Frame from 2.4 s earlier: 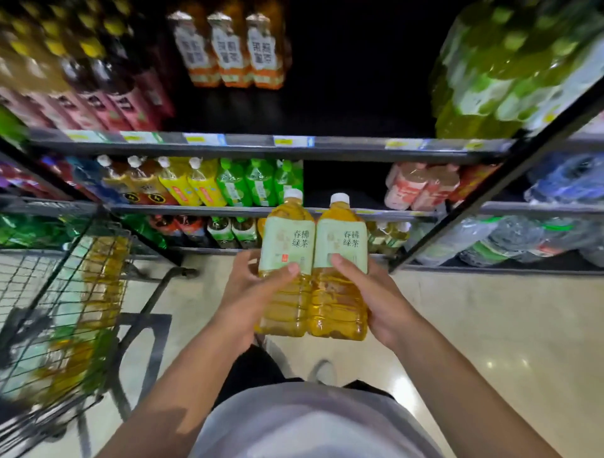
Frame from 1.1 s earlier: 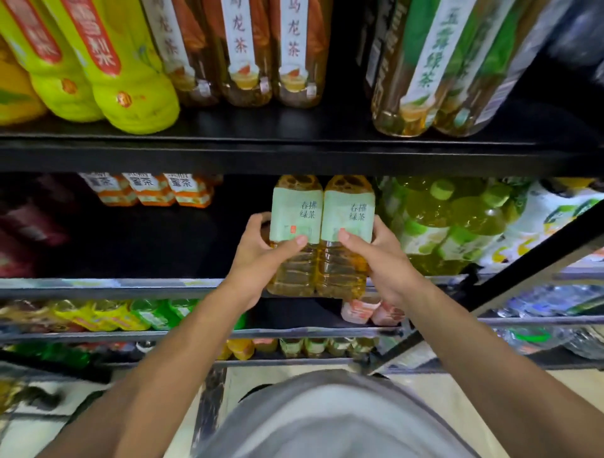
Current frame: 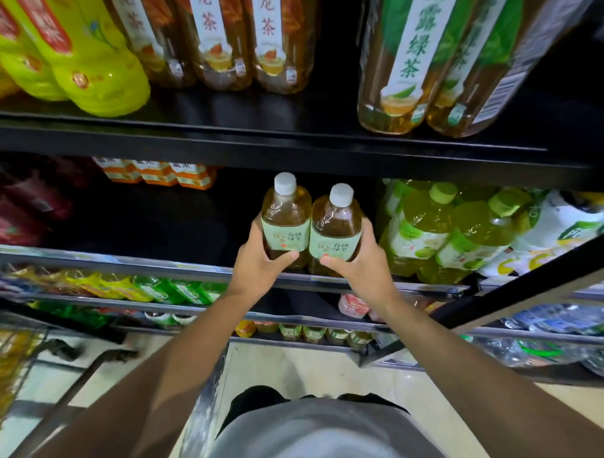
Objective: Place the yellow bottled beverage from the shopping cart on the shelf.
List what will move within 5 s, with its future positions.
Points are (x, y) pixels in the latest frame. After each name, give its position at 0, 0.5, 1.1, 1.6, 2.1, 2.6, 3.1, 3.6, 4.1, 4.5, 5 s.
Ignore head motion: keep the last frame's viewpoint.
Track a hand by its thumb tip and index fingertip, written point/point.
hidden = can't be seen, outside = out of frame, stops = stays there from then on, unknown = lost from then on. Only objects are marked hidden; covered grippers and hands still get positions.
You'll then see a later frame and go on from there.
yellow tea bottle with pale green label: (286, 224) (283, 225) (281, 229) (291, 208) (300, 181) (303, 161) (291, 181) (291, 181) (291, 181) hidden hidden
yellow tea bottle with pale green label: (335, 232) (332, 231) (330, 232) (337, 207) (342, 178) (341, 159) (331, 181) (331, 181) (331, 181) hidden hidden
left hand: (296, 255)/(271, 217) (290, 255)/(270, 234) (286, 262)/(268, 233) (294, 239)/(282, 215) (299, 209)/(289, 185) (301, 189)/(294, 171) (281, 216)/(285, 197) (230, 327)/(220, 287) outside/(16, 456) outside outside
right hand: (322, 259)/(345, 219) (326, 263)/(349, 229) (327, 260)/(347, 241) (333, 236)/(351, 227) (337, 204)/(353, 196) (334, 184)/(342, 179) (339, 215)/(339, 200) (265, 305)/(274, 257) (129, 421)/(118, 353) outside outside

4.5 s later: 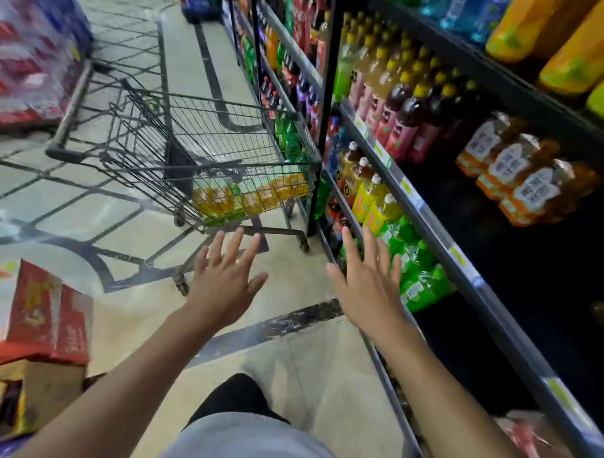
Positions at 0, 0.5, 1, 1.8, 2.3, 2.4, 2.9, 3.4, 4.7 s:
yellow tea bottle with pale green label: (204, 196) (204, 196) (204, 196) (204, 196) (206, 197) (207, 197) (213, 202) (219, 202) (233, 139)
yellow tea bottle with pale green label: (224, 198) (224, 198) (224, 198) (224, 198) (225, 198) (226, 200) (235, 200) (239, 200) (255, 146)
left hand: (267, 270)/(256, 233) (202, 205)/(194, 180) (202, 164)/(191, 152) (196, 156)/(187, 149) (204, 183)/(201, 186) (206, 183)/(200, 184) (212, 189)/(204, 190) (216, 190)/(206, 191) (224, 115)/(225, 112)
right hand: (331, 262)/(349, 224) (257, 201)/(273, 176) (236, 161)/(243, 143) (218, 155)/(223, 146) (217, 185)/(231, 182) (218, 187)/(234, 183) (224, 187)/(240, 182) (224, 192)/(239, 185) (235, 126)/(258, 128)

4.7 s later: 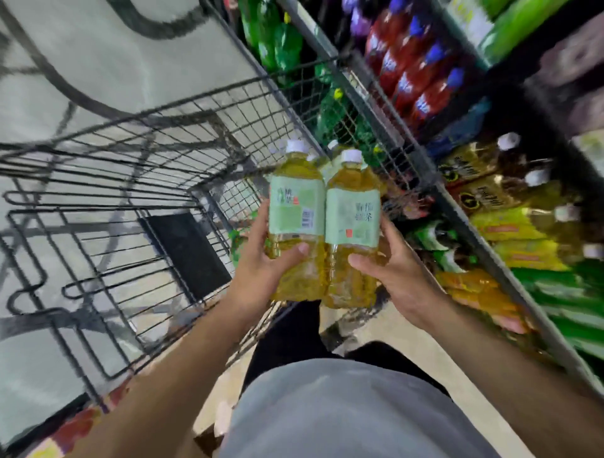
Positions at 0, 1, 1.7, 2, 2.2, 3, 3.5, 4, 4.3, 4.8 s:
yellow tea bottle with pale green label: (297, 222) outside outside outside outside outside outside outside outside outside
yellow tea bottle with pale green label: (352, 229) outside outside outside outside outside outside outside outside outside
left hand: (311, 242)/(279, 196) outside outside outside outside outside outside outside outside outside
right hand: (346, 259)/(363, 207) outside outside outside outside outside outside outside outside outside

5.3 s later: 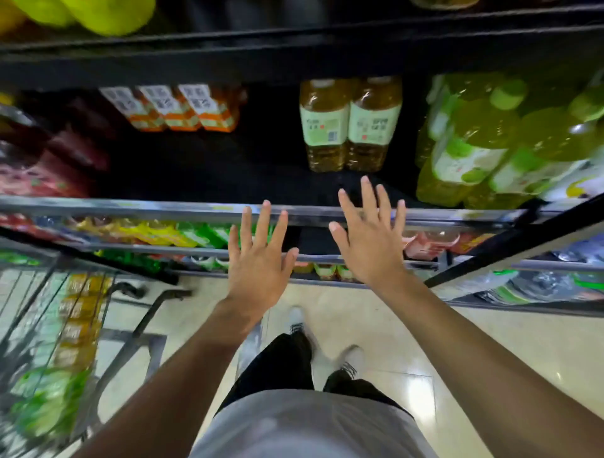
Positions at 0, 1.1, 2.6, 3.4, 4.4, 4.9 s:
yellow tea bottle with pale green label: (64, 357) (64, 357) (64, 357) (64, 357) (39, 365) (23, 364)
yellow tea bottle with pale green label: (72, 331) (72, 331) (72, 331) (72, 331) (59, 334) (45, 332)
left hand: (294, 246)/(281, 212) outside outside (48, 353)/(39, 364) (19, 364)/(23, 358) (13, 363)/outside
right hand: (336, 221)/(345, 194) outside outside (48, 342)/(43, 324) (52, 342)/(22, 335) (24, 339)/(16, 322)

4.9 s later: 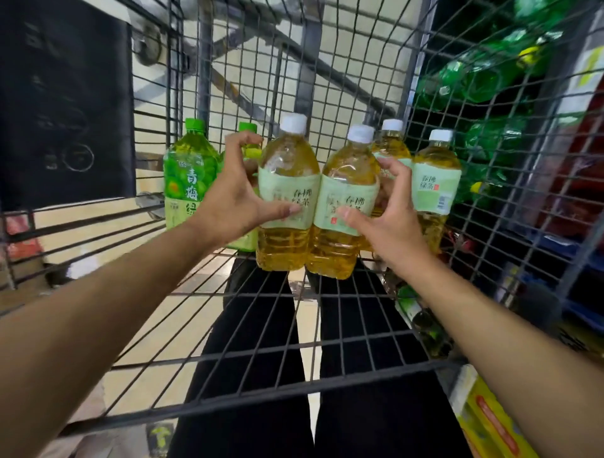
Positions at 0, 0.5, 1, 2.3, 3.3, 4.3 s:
yellow tea bottle with pale green label: (287, 195) (252, 289) hidden outside outside outside
yellow tea bottle with pale green label: (344, 203) (387, 265) hidden outside outside outside
left hand: (292, 213)/(262, 146) (269, 301)/(199, 186) unknown
right hand: (338, 209)/(377, 158) (394, 276)/(428, 180) unknown

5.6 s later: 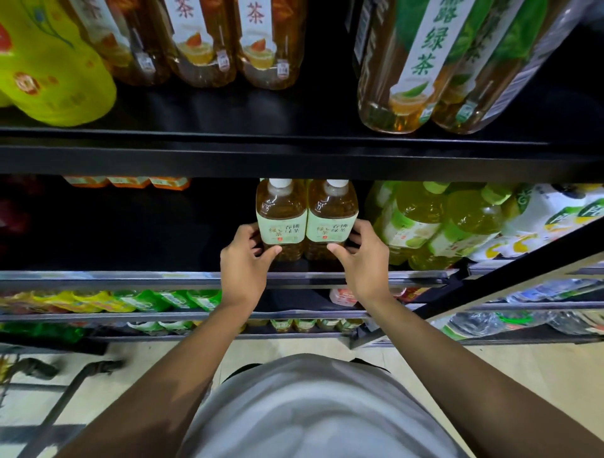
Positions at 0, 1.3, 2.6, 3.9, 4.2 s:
yellow tea bottle with pale green label: (281, 219) (282, 200) hidden hidden hidden
yellow tea bottle with pale green label: (331, 219) (325, 201) hidden hidden hidden
left hand: (278, 248)/(259, 227) (262, 319)/(240, 277) outside outside outside
right hand: (330, 246)/(344, 221) (289, 307)/(288, 262) outside outside outside

